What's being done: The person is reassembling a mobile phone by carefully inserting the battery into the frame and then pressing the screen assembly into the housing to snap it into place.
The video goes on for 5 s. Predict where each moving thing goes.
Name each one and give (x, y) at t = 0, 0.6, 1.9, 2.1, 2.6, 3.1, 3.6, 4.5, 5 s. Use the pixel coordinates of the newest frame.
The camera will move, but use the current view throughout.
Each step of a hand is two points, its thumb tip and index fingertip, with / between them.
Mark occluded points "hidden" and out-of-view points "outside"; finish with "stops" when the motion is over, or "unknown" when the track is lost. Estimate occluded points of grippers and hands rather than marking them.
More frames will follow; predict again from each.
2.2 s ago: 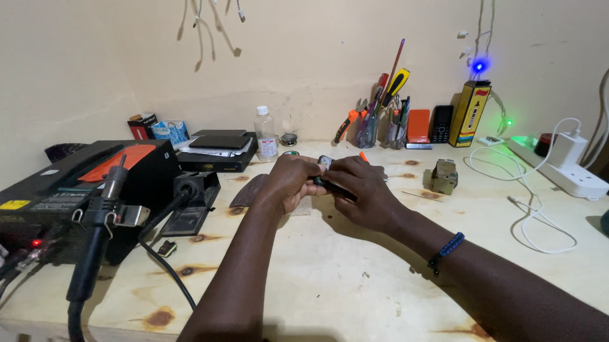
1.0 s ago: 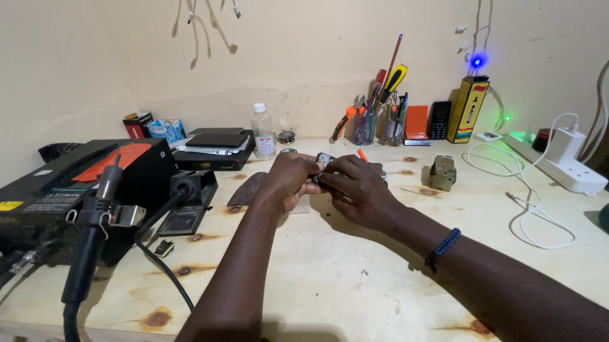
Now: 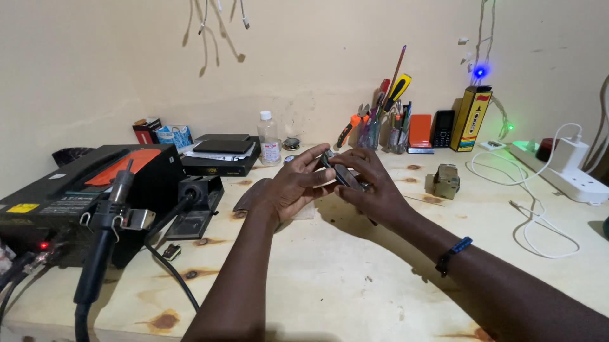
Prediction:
right hand: (338, 189)/(331, 160) (334, 187)/(329, 157) (341, 183)/(330, 159) (342, 181)/(328, 158) (347, 180)/(329, 158) (353, 178)/(329, 160) (349, 177)/(330, 161) (353, 178)/(327, 158) (358, 183)/(327, 156)

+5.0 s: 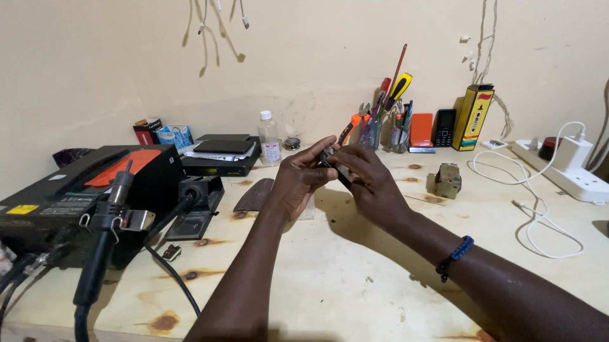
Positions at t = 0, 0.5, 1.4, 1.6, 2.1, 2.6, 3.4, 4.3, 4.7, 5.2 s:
opened smartphone with exposed battery: (340, 174) (340, 172) (338, 170) (339, 170) (342, 176) (333, 163) (333, 163) (335, 164) (341, 169) (340, 170)
left hand: (339, 174)/(331, 139) (337, 173)/(328, 138) (336, 174)/(330, 140) (336, 174)/(330, 140) (343, 179)/(333, 136) (346, 185)/(328, 130) (346, 184)/(328, 131) (346, 178)/(321, 124) (338, 174)/(324, 143) (341, 175)/(327, 148)
right hand: (359, 182)/(328, 156) (359, 179)/(329, 156) (359, 178)/(327, 157) (358, 175)/(327, 156) (351, 171)/(335, 159) (346, 171)/(335, 160) (343, 171)/(333, 159) (339, 181)/(332, 157) (348, 179)/(335, 152) (344, 185)/(329, 160)

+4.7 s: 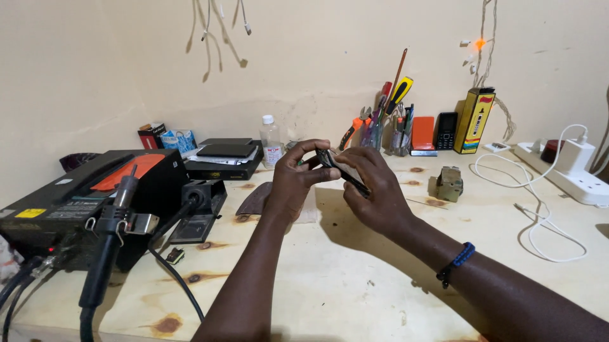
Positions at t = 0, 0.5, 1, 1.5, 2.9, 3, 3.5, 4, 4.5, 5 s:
opened smartphone with exposed battery: (343, 172) (342, 173) (343, 166) (348, 172) (305, 167) (305, 167) (307, 168) (310, 169) (307, 162) (306, 158)
small black plastic speaker cover: hidden hidden hidden hidden (367, 193) (367, 193) (367, 193) (364, 176) (350, 168) (339, 181)
left hand: (340, 177)/(326, 147) (343, 178)/(329, 151) (331, 166)/(319, 140) (321, 180)/(316, 143) (285, 143)/(318, 157) (285, 143)/(317, 158) (289, 143)/(319, 159) (295, 144)/(323, 159) (287, 147)/(314, 149) (309, 153)/(315, 148)
right hand: (350, 182)/(336, 155) (346, 188)/(331, 163) (353, 197)/(348, 147) (362, 202)/(356, 161) (378, 197)/(377, 190) (378, 195)/(378, 189) (379, 199)/(377, 194) (373, 184)/(373, 182) (353, 182)/(360, 181) (341, 183)/(342, 185)

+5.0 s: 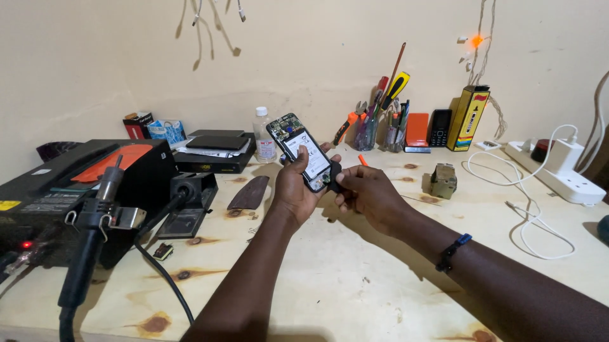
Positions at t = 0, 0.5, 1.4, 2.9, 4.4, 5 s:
small black plastic speaker cover: (335, 177) (325, 180) (345, 170) (330, 201) (325, 195) (329, 192)
left hand: (304, 147)/(311, 143) (308, 147)/(315, 145) (305, 148)/(307, 146) (315, 179)/(304, 139) stops
right hand: (337, 179)/(338, 180) (330, 197)/(331, 181) (344, 173)/(337, 165) (339, 198)/(333, 197) (335, 196)/(332, 196) (338, 193)/(335, 193)

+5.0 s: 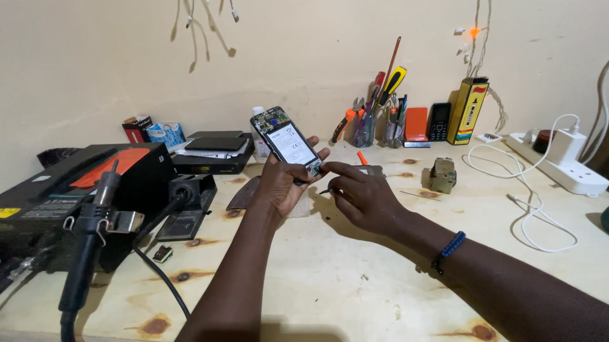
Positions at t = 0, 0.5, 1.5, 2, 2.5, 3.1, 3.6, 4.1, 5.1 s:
opened smartphone with exposed battery: (287, 144) (295, 149) (304, 155) (305, 155) (302, 155) (303, 155) (302, 155) (302, 154) (307, 161)
small black plastic speaker cover: (325, 191) (335, 170) (321, 178) (323, 179) (341, 161) (345, 160) (338, 166) (324, 178) (319, 174)
left hand: (311, 180)/(301, 137) (317, 184)/(308, 143) (305, 163)/(320, 146) (310, 158)/(316, 148) (307, 161)/(312, 151) (307, 160)/(310, 149) (307, 161)/(309, 149) (308, 159)/(313, 148) (315, 177)/(317, 154)
right hand: (334, 191)/(331, 192) (345, 176)/(335, 166) (327, 184)/(324, 171) (319, 191)/(329, 170) (352, 153)/(341, 161) (360, 149)/(347, 163) (349, 153)/(343, 166) (319, 188)/(334, 175) (341, 176)/(336, 166)

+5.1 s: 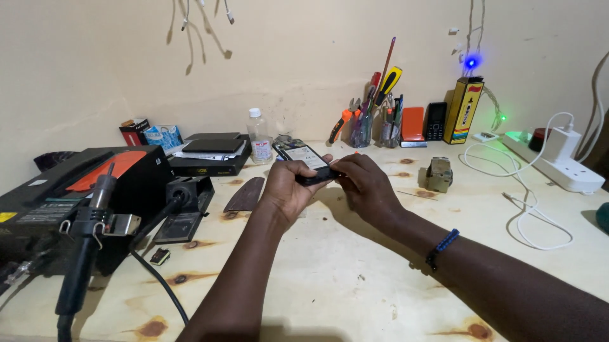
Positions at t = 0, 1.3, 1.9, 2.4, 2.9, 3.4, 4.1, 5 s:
opened smartphone with exposed battery: (304, 161) (318, 158) (315, 169) (312, 171) (310, 172) (308, 172) (310, 155) (308, 151)
left hand: (313, 178)/(314, 154) (305, 204)/(302, 196) (284, 172)/(296, 157) (302, 149)/(301, 137) (300, 148)/(298, 138) (297, 146)/(295, 137) (283, 156)/(288, 175) (276, 143)/(305, 168)
right hand: (338, 176)/(333, 166) (335, 136)/(330, 130) (327, 145)/(321, 139) (324, 148)/(319, 140) (327, 149)/(322, 139) (315, 157)/(316, 145) (320, 142)/(322, 135) (319, 144)/(317, 137)

